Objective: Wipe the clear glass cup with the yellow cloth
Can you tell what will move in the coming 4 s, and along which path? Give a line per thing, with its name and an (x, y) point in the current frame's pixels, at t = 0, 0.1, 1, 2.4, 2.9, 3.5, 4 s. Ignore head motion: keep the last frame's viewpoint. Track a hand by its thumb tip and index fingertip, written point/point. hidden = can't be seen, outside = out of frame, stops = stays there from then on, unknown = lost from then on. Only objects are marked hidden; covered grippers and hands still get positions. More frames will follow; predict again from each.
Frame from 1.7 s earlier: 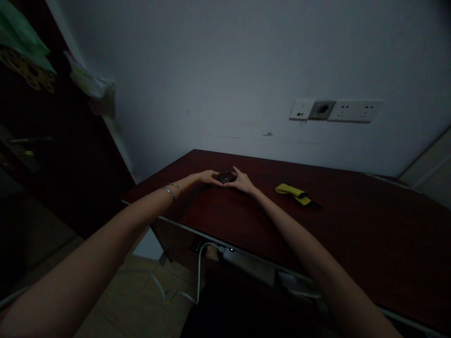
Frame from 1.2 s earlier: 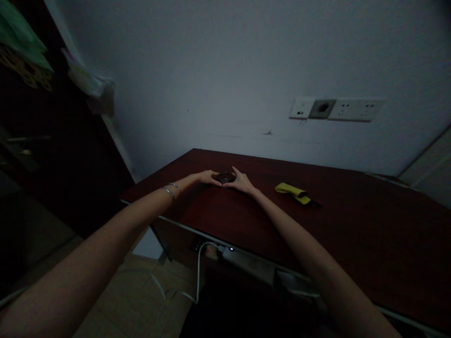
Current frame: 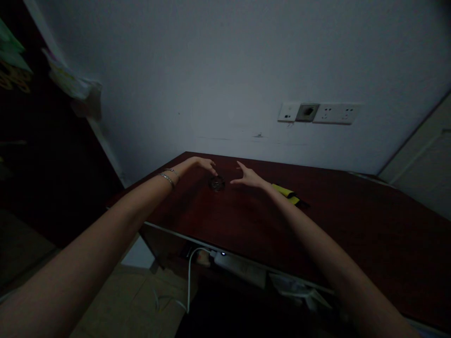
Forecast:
yellow cloth with black trim: (286, 193) (286, 193) (299, 188) (248, 190) (222, 186) (217, 186) (217, 186)
left hand: (216, 176)/(217, 167) (225, 171)/(225, 165) (276, 196)/(279, 190) (216, 197)/(216, 199) (199, 193)/(200, 190) (204, 182)/(207, 173) (204, 175)/(209, 178)
right hand: (232, 183)/(237, 161) (244, 177)/(245, 162) (283, 193)/(277, 189) (265, 190)/(258, 185) (245, 184)/(239, 183) (224, 173)/(224, 171) (220, 173)/(221, 171)

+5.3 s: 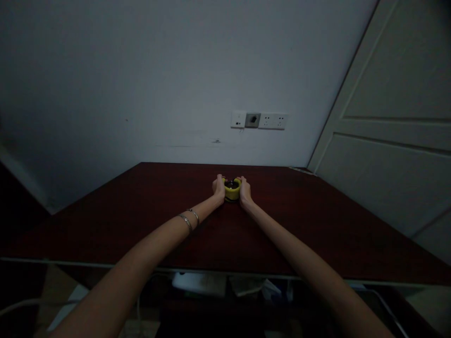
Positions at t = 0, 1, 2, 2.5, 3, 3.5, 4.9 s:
yellow cloth with black trim: (232, 193) (231, 198) (231, 198) (228, 197) (237, 173) (246, 159) (260, 170)
left hand: (220, 175)/(227, 179) (219, 179)/(226, 182) (218, 179)/(224, 182) (208, 171)/(214, 172) (224, 140)/(225, 140) (244, 160)/(246, 155) (231, 203)/(230, 188)

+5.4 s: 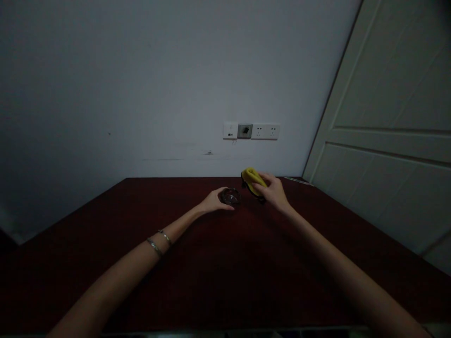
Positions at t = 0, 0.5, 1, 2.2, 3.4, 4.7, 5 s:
clear glass cup: (229, 197) (232, 186) (225, 185) (221, 187) (217, 182) (215, 196) (216, 186)
yellow cloth with black trim: (254, 182) (258, 172) (235, 185) (226, 187) hidden (228, 190) (226, 188)
left hand: (233, 210)/(233, 191) (236, 199)/(236, 180) (232, 199)/(236, 179) (216, 174)/(225, 178) (216, 172)/(221, 173) (223, 183)/(226, 191) (220, 176)/(223, 181)
right hand: (253, 184)/(253, 174) (260, 175)/(256, 163) (245, 190)/(232, 184) (231, 195)/(224, 194) unknown

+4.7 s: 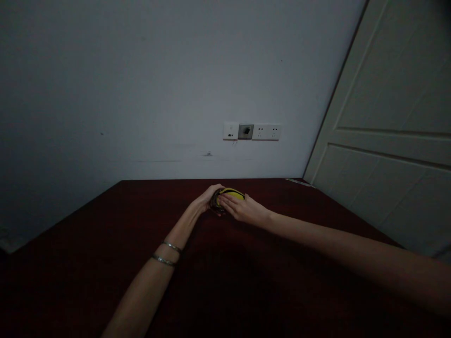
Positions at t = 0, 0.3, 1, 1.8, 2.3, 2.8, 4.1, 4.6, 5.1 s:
clear glass cup: (218, 203) (219, 193) (220, 191) (219, 188) (220, 201) (218, 206) (222, 187) (221, 190) (216, 186)
yellow cloth with black trim: (232, 196) (229, 195) (243, 189) (262, 181) (225, 193) (227, 198) (223, 192) (230, 193) (232, 191)
left hand: (225, 188)/(229, 197) (223, 181)/(225, 186) (219, 180)/(226, 182) (215, 175)/(224, 179) (227, 185)/(235, 197) (230, 189)/(236, 205) (219, 176)/(226, 178) (219, 178)/(226, 181) (213, 175)/(221, 177)

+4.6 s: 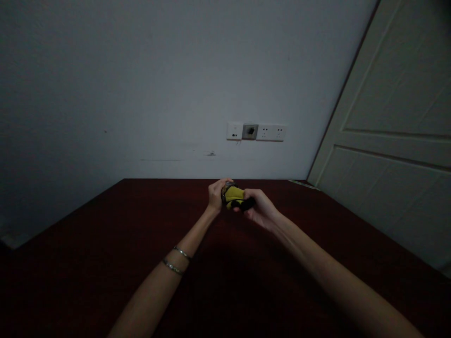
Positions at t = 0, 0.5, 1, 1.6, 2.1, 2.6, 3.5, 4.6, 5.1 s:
clear glass cup: (226, 192) (221, 188) (224, 201) (223, 211) (223, 211) (227, 196) hidden (225, 197) (221, 186)
yellow cloth with black trim: (236, 197) (238, 195) (254, 199) (231, 208) (237, 205) (230, 199) (250, 189) (234, 186) (233, 188)
left hand: (224, 181)/(232, 183) (218, 177)/(225, 179) (227, 187)/(234, 198) (236, 197)/(239, 210) (234, 197)/(237, 210) (231, 184)/(234, 191) unknown
right hand: (242, 198)/(232, 194) (249, 200)/(240, 196) (257, 204)/(249, 188) (241, 223)/(228, 218) (241, 220)/(226, 215) (235, 214)/(229, 207) (261, 191)/(242, 179) (254, 202)/(230, 186) (246, 209)/(229, 185)

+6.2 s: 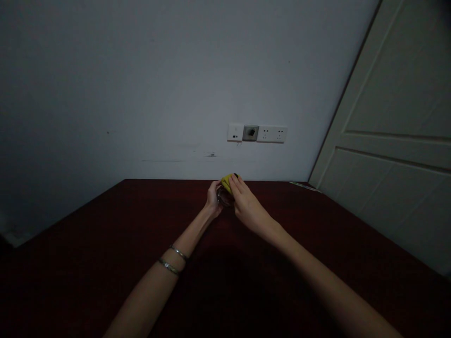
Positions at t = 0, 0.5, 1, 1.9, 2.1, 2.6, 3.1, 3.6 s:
clear glass cup: (225, 194) (223, 196) (222, 197) (227, 201) stops
yellow cloth with black trim: (228, 183) (223, 194) (233, 201) (250, 186) (248, 184) (228, 186) stops
left hand: (220, 182)/(228, 184) (217, 178)/(232, 188) (217, 177)/(231, 189) (222, 180)/(237, 198) (223, 182)/(239, 200) (227, 183)/(241, 199) (228, 184)/(242, 202) (226, 184)/(240, 198)
right hand: (240, 203)/(227, 177) (239, 219)/(216, 194) (246, 218)/(228, 206) (252, 187)/(245, 179) (249, 187)/(246, 175) (243, 195)/(227, 184) (240, 197)/(225, 187) (238, 197)/(224, 187)

